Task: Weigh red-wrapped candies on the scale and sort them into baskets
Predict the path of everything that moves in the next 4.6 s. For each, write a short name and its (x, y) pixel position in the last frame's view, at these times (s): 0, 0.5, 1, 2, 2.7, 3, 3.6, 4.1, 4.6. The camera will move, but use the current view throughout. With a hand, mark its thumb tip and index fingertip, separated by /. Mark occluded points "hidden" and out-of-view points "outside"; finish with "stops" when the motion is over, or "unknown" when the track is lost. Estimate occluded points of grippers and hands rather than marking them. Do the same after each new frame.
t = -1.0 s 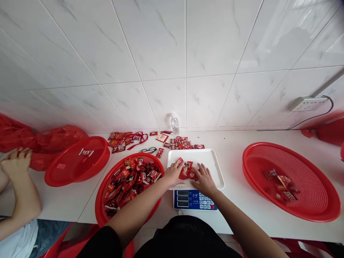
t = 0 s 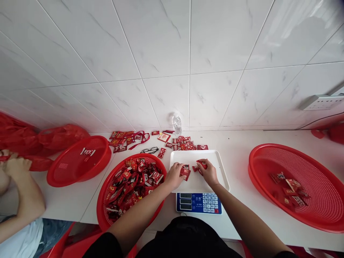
bunch of red-wrapped candies: (193, 169) (206, 177) (217, 189) (211, 190) (205, 185) (203, 185) (206, 192) (208, 199) (218, 204)
left hand: (184, 176)/(185, 165) (199, 182)/(203, 179) (198, 170)/(200, 169) (185, 183)/(188, 164) (197, 169)/(198, 174) (203, 181)/(205, 179) (205, 194)/(205, 182) (184, 194)/(183, 180) (160, 179)/(157, 170)
right hand: (198, 163)/(199, 162) (211, 173)/(206, 172) (221, 186)/(219, 180) (219, 183)/(211, 180) (213, 178)/(205, 176) (208, 176)/(199, 176) (206, 185)/(203, 180) (207, 190)/(206, 186) (219, 195)/(217, 188)

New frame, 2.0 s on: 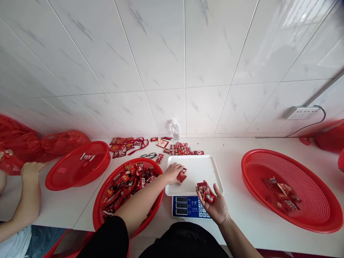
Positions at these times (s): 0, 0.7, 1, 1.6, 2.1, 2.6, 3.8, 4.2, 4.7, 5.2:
bunch of red-wrapped candies: (206, 192) (200, 187) (198, 187) (200, 193) (202, 199) (211, 203) (302, 187) (269, 185) stops
left hand: (182, 187)/(185, 168) (192, 171)/(193, 176) (198, 182)/(200, 180) (199, 194)/(199, 183) (180, 194)/(179, 182) (158, 183)/(155, 174) (157, 178)/(156, 170) (157, 181)/(157, 173) (150, 181)/(153, 180) (158, 172)/(156, 173)
right hand: (213, 185)/(205, 182) (207, 180)/(200, 179) (202, 178)/(195, 178) (200, 185)/(198, 182) (201, 191)/(201, 188) (212, 195)/(211, 190) (313, 187)/(309, 182) (296, 186)/(296, 183) (229, 179)/(227, 174) (217, 184)/(214, 180)

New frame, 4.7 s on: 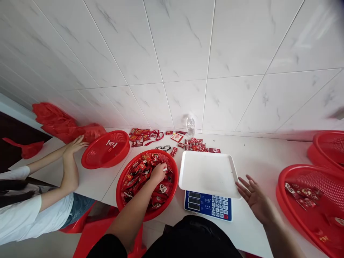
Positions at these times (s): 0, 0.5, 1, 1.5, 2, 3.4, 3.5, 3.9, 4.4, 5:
bunch of red-wrapped candies: hidden (171, 164) (201, 173) (198, 175) (209, 174) stops
left hand: (164, 170)/(167, 170) (173, 164)/(171, 164) (201, 172)/(198, 162) (174, 169)/(178, 163) (173, 176)/(168, 162) (164, 165)/(163, 163) (164, 165)/(163, 163) (163, 162)/(164, 162) (162, 168)/(163, 169) (197, 165)/(194, 163)
right hand: (250, 180)/(247, 175) (235, 184)/(231, 179) (217, 186)/(216, 178) (199, 185)/(194, 175) (205, 188)/(203, 178) (214, 200)/(210, 192) (214, 200)/(210, 192) (215, 201)/(211, 193) (215, 202)/(211, 194) (215, 193)/(211, 186)

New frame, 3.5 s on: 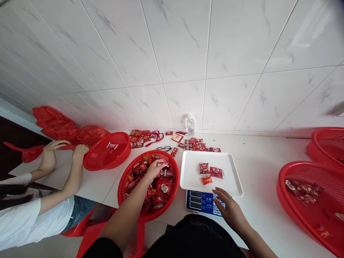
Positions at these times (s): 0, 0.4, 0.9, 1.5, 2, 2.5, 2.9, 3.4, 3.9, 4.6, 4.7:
bunch of red-wrapped candies: (210, 173) (210, 173) (210, 173) (210, 173) (205, 170) (206, 170) (206, 170) (206, 170) (208, 169) (192, 161) (187, 164)
left hand: (165, 165)/(164, 163) (165, 162)/(165, 162) (163, 168)/(164, 169) (198, 164)/(195, 163) (198, 171)/(194, 163) (186, 174)/(188, 169) (168, 176)/(170, 172) (201, 185)/(202, 163) (214, 179)/(216, 169) (194, 151)/(196, 154) (189, 153)/(191, 158)
right hand: (216, 199)/(212, 191) (216, 199)/(212, 192) (217, 201)/(212, 193) (217, 192)/(212, 185) (213, 182)/(211, 171) (218, 192)/(215, 184) (218, 195)/(214, 188) (219, 192)/(214, 185) (223, 195)/(219, 189) (209, 186)/(204, 178) (204, 184)/(197, 175)

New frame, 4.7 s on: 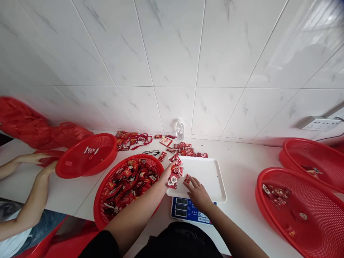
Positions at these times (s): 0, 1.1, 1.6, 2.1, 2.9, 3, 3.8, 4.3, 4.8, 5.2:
bunch of red-wrapped candies: (175, 171) hidden (84, 166) (87, 165) (91, 168) (91, 168) (91, 168) hidden hidden hidden
handful of red candy packets: hidden hidden hidden hidden hidden hidden (142, 171) (173, 177) (189, 178) (190, 181)
right hand: (191, 192)/(184, 183) (173, 190)/(174, 185) (171, 204)/(175, 199) (175, 210)/(178, 206) (189, 201)/(189, 199) (190, 201)/(189, 199) (191, 202)/(189, 200) (189, 199)/(189, 197) (191, 192)/(189, 181) (192, 198)/(191, 188)

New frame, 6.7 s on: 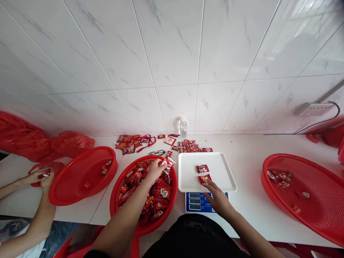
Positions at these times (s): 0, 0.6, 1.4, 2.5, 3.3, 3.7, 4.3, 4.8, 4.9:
small handful of red candy packets: (168, 164) (197, 177) stops
single red-wrapped candy: hidden hidden hidden (170, 161) (187, 162) (187, 162) (192, 171) stops
left hand: (167, 164)/(165, 163) (194, 181)/(196, 174) (167, 179)/(164, 172) (174, 163)/(173, 164) (176, 170)/(175, 171) (164, 177)/(163, 177) (160, 177)/(160, 172) (164, 175)/(162, 171) (164, 173)/(161, 169)
right hand: (206, 193)/(202, 186) (208, 192)/(203, 184) (206, 195)/(202, 187) (209, 193)/(205, 186) (194, 186)/(191, 176) (185, 174)/(183, 164) (210, 187)/(207, 180) (207, 189)/(204, 180) (206, 189)/(203, 180)

